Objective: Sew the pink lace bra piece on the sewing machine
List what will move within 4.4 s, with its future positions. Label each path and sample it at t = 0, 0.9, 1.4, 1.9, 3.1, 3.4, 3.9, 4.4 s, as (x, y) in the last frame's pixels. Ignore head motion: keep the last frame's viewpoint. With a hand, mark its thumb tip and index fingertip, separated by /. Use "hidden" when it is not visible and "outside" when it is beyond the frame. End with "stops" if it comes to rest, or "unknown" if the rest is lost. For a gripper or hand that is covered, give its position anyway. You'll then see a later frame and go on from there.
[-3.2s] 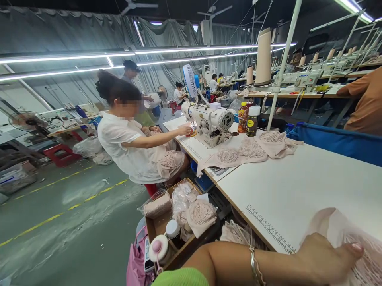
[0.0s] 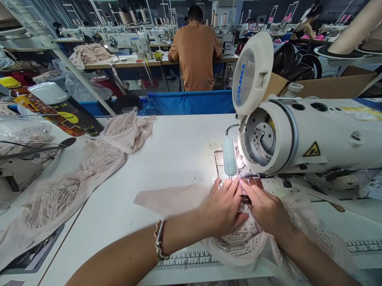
pink lace bra piece: (263, 230) (263, 227) (253, 219) (249, 216) (246, 205) stops
small black thread snips: (246, 199) (252, 195) (246, 191) (266, 221) (257, 197) (257, 195) (262, 196) (262, 202)
left hand: (249, 214)/(243, 188) (246, 211)/(243, 193) (231, 195)/(233, 196) (241, 210)/(238, 203) (245, 212)/(236, 197) (247, 211)/(236, 191) (242, 201)/(235, 193) (244, 205)/(234, 193)
right hand: (257, 194)/(239, 182) (255, 194)/(246, 187) (255, 189)/(241, 182) (259, 212)/(263, 217) (264, 194)/(240, 179) (260, 190)/(240, 180) (257, 190)/(243, 183) (276, 199)/(244, 186)

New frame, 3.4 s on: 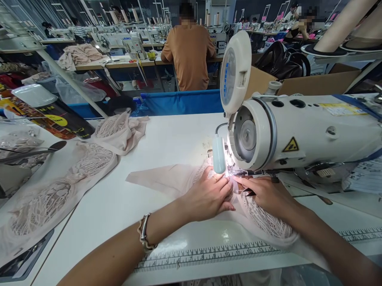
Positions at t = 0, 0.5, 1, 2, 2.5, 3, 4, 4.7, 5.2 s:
pink lace bra piece: (239, 202) (240, 200) (240, 200) (240, 198) (238, 190) (236, 189) (231, 182) (231, 183) (240, 188)
small black thread snips: (249, 192) (254, 192) (254, 199) (255, 198) (250, 189) (251, 191) (249, 188) (249, 182) (244, 180)
left hand: (238, 208)/(229, 189) (234, 198)/(227, 190) (236, 202)/(226, 191) (234, 200)/(227, 187) (234, 198)/(227, 178) (224, 190)/(226, 187) (217, 177)/(223, 180) (212, 177)/(220, 180) (234, 209)/(242, 193)
right hand: (253, 187)/(233, 178) (249, 187)/(236, 180) (267, 195)/(236, 183) (264, 188)/(239, 184) (256, 184)/(235, 177) (258, 187)/(233, 177) (253, 187)/(242, 176) (244, 181)/(247, 181) (243, 180)/(238, 176)

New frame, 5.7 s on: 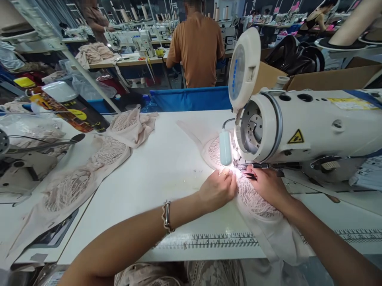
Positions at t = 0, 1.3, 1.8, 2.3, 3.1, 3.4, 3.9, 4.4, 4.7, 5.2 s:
pink lace bra piece: (240, 183) (240, 184) (237, 182) (232, 180) (230, 181) (229, 178) (225, 179) (221, 173) (221, 171) (215, 167)
small black thread snips: (251, 176) (254, 185) (252, 185) (252, 185) (257, 189) (259, 191) (257, 192) stops
left hand: (230, 181)/(233, 179) (228, 180)/(232, 176) (223, 173)/(228, 174) (220, 169)/(228, 169) (233, 187)/(236, 186) (235, 188)/(237, 183) (232, 177)/(227, 179) (226, 175)/(227, 179) (227, 175)/(228, 181) (228, 176)/(231, 179)
right hand: (248, 174)/(244, 172) (261, 180)/(238, 174) (256, 179)/(238, 173) (256, 182)/(236, 171) unknown

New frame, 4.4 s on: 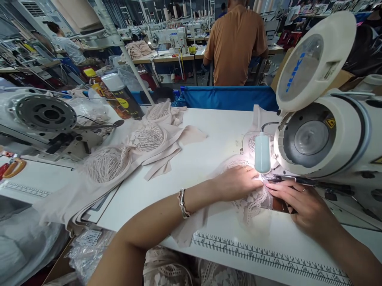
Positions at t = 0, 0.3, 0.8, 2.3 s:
pink lace bra piece: (248, 179) (247, 177) (242, 171) (239, 164)

